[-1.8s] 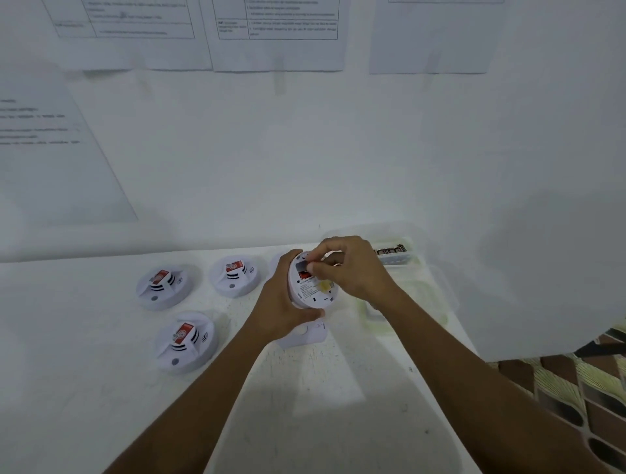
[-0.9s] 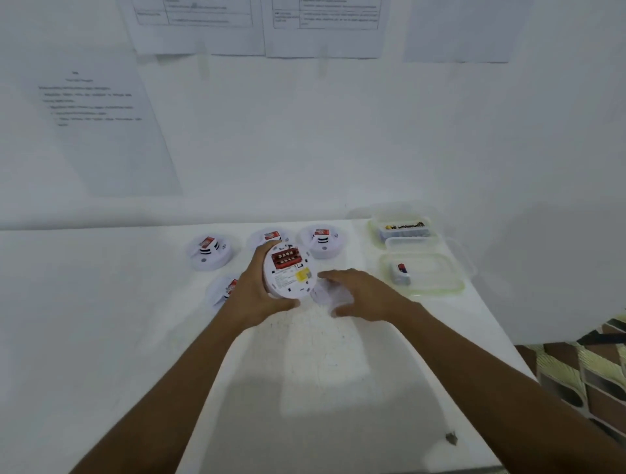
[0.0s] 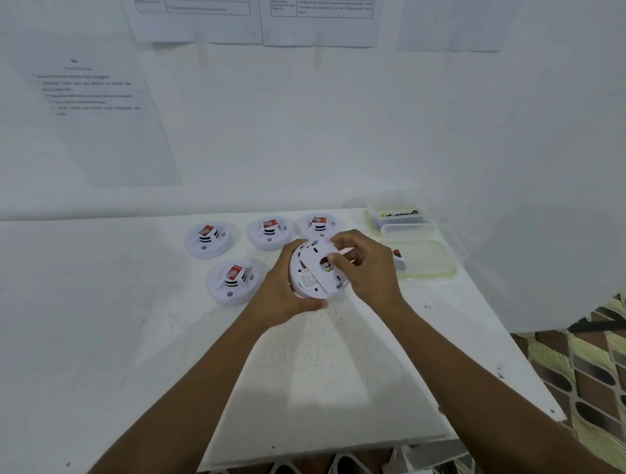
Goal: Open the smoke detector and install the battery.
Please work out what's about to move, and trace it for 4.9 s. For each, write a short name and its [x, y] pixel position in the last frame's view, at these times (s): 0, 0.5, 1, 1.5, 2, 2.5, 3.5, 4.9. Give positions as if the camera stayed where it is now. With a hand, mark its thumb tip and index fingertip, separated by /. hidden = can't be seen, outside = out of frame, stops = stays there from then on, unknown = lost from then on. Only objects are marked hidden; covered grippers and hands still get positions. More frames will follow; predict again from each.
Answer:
white round smoke detector: [317, 270] [315, 266] [313, 266] [316, 265] [320, 262] [320, 263] [319, 261] [314, 248]
white mounting plate: [324, 264] [319, 265] [318, 263] [320, 263] [324, 260] [324, 261] [325, 257] [327, 246]
left hand: [328, 304]/[311, 246] [332, 295]/[308, 246] [331, 289]/[303, 244] [328, 291]/[305, 240] [336, 290]/[311, 236] [337, 285]/[309, 239] [348, 275]/[316, 234] [333, 279]/[302, 222]
right hand: [331, 254]/[331, 242] [306, 274]/[318, 250] [302, 269]/[315, 247] [306, 267]/[320, 247] [310, 267]/[319, 243] [309, 262]/[318, 250] [310, 250]/[328, 237] [318, 241]/[322, 227]

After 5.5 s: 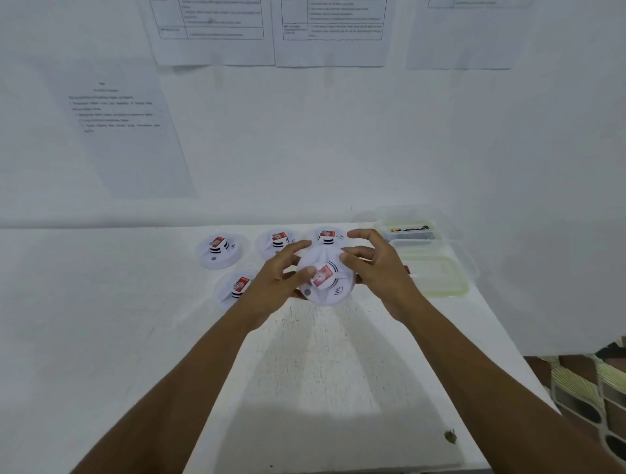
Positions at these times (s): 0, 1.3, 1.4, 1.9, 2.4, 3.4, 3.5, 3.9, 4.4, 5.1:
white round smoke detector: [326, 277] [325, 286] [326, 285] [325, 289] stops
left hand: [313, 265]/[311, 243] [316, 290]/[311, 265] [315, 289]/[312, 266] stops
right hand: [341, 254]/[346, 236] [323, 301]/[333, 272] [324, 299]/[333, 270] [325, 301]/[335, 274] [324, 300]/[332, 272] [336, 293]/[335, 274] [336, 293]/[334, 274] [338, 293]/[336, 274] [334, 296]/[336, 274] [333, 297]/[335, 275]

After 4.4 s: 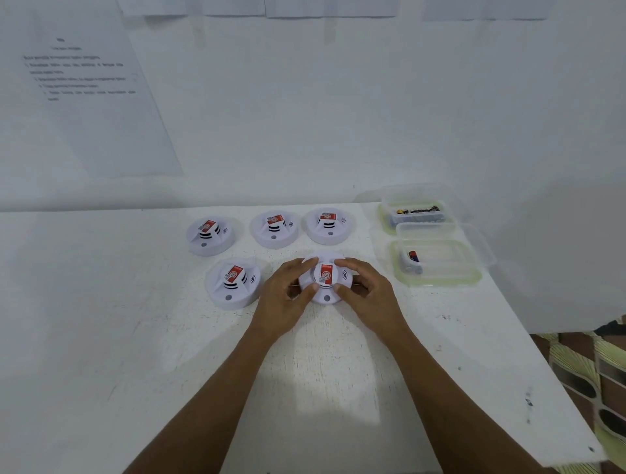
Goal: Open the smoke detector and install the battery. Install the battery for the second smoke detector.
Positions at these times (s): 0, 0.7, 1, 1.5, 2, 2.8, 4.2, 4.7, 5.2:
white round smoke detector: [234, 282] [234, 282] [234, 282] [234, 282] [234, 282] [239, 287] [220, 288] [183, 285] [244, 271]
white mounting plate: hidden hidden hidden hidden hidden hidden [237, 282] [259, 283] hidden
black AA battery: hidden hidden hidden hidden hidden hidden hidden [173, 271] [243, 255]
black AA battery: hidden hidden hidden hidden hidden hidden hidden [176, 279] [244, 262]
left hand: [315, 282]/[313, 257] [317, 283]/[313, 257] [319, 283]/[315, 258] [319, 283]/[315, 257] [321, 280]/[317, 262] [247, 304]/[230, 261] [227, 326]/[219, 263] [192, 323]/[181, 261] [258, 308]/[255, 250]
right hand: [336, 285]/[338, 261] [334, 286]/[337, 262] [334, 286]/[337, 261] [334, 285]/[337, 262] [338, 279]/[338, 262] [283, 303]/[277, 276] [214, 306]/[230, 253] [261, 273]/[249, 261] [237, 262]/[238, 232]

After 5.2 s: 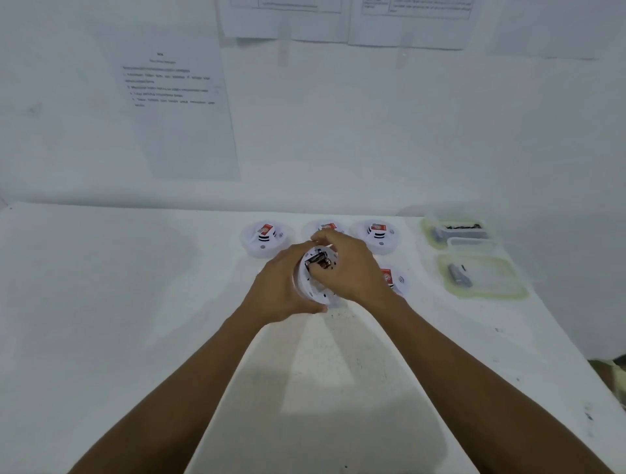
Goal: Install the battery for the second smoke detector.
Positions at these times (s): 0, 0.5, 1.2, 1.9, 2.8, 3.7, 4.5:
white round smoke detector: [318, 274] [364, 271] [427, 259] [453, 256] [466, 253] [443, 231] [440, 218]
black AA battery: [316, 258] [369, 254] [474, 238] hidden hidden hidden hidden
black AA battery: [322, 265] [365, 260] [424, 252] [452, 249] [512, 234] [484, 268] [484, 268]
left hand: [332, 309]/[328, 255] [375, 303]/[364, 242] [432, 295]/[419, 233] [466, 291]/[445, 232] [479, 284]/[451, 228] [453, 262]/[433, 206] [455, 245]/[427, 197]
right hand: [311, 264]/[311, 236] [358, 256]/[375, 227] [483, 230]/[492, 213] [470, 247]/[467, 244] [509, 229]/[519, 225] [449, 221]/[445, 222] [462, 193]/[468, 192]

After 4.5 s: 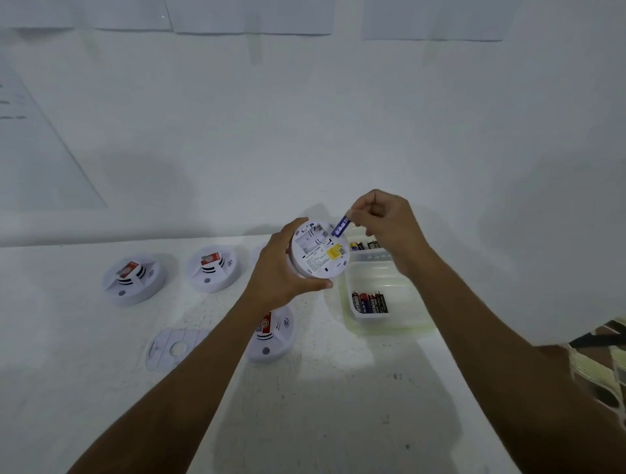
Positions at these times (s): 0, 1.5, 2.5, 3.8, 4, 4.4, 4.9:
white round smoke detector: [319, 250] [320, 253] [314, 255] [319, 255] [317, 262] [307, 282] [145, 324]
blue and yellow AA battery: [341, 226] [321, 242] [309, 247] [314, 249] [312, 256] [307, 272] [141, 314]
blue and yellow AA battery: hidden hidden hidden [319, 234] [306, 248] [302, 261] [135, 305]
left hand: [336, 284]/[310, 222] [343, 282]/[315, 226] [328, 291]/[311, 230] [334, 290]/[318, 231] [332, 296]/[318, 239] [331, 312]/[309, 247] [163, 371]/[148, 292]
right hand: [348, 216]/[354, 214] [332, 239]/[327, 226] [337, 236]/[336, 221] [324, 231]/[319, 224] [305, 248]/[302, 243] [290, 266]/[321, 219] [203, 320]/[209, 291]

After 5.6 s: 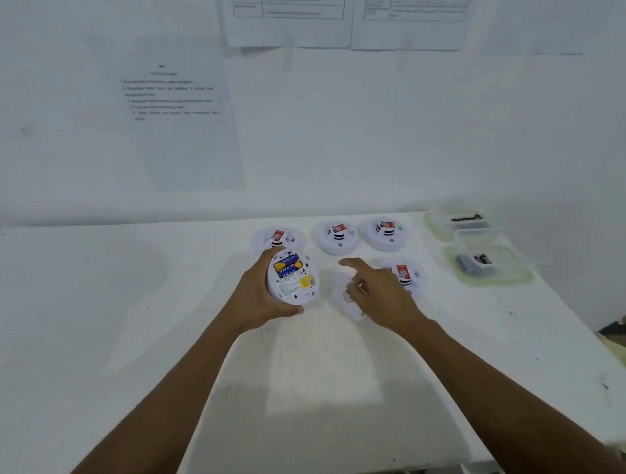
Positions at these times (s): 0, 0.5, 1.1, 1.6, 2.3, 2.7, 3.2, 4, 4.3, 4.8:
white round smoke detector: [292, 277] [336, 273] [336, 265] [336, 264] [337, 256] [333, 258] [327, 272] [323, 277] [322, 279] [324, 290]
white mounting plate: [350, 295] [342, 268] [342, 264] [339, 262] hidden hidden hidden hidden hidden hidden
left hand: [304, 312]/[291, 253] [353, 306]/[335, 252] [362, 293]/[332, 241] [368, 281]/[324, 242] [345, 272]/[322, 234] [324, 256]/[313, 230] [321, 275]/[308, 249] [315, 279]/[306, 255] [313, 279]/[305, 256] [313, 296]/[309, 271]
right hand: [348, 284]/[341, 262] [349, 263]/[346, 254] [333, 275]/[335, 250] [329, 264]/[335, 243] [351, 252]/[351, 229] [347, 253]/[350, 237] [327, 285]/[336, 252] [323, 287]/[335, 257] [321, 288]/[333, 257] [336, 292]/[335, 271]

